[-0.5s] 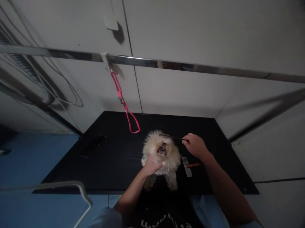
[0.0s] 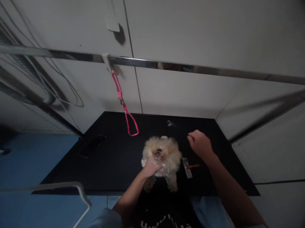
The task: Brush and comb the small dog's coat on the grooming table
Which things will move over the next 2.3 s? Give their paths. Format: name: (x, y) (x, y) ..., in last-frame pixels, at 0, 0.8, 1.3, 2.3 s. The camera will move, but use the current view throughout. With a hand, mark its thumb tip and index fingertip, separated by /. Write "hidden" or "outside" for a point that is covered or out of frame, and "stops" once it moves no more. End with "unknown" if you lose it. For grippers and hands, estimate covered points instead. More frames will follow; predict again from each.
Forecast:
metal grooming comb: (179, 129) (185, 126) (169, 149) (164, 158)
right hand: (187, 138)/(185, 139) (189, 138)/(187, 140) (182, 150)/(181, 153) (177, 164)/(174, 165)

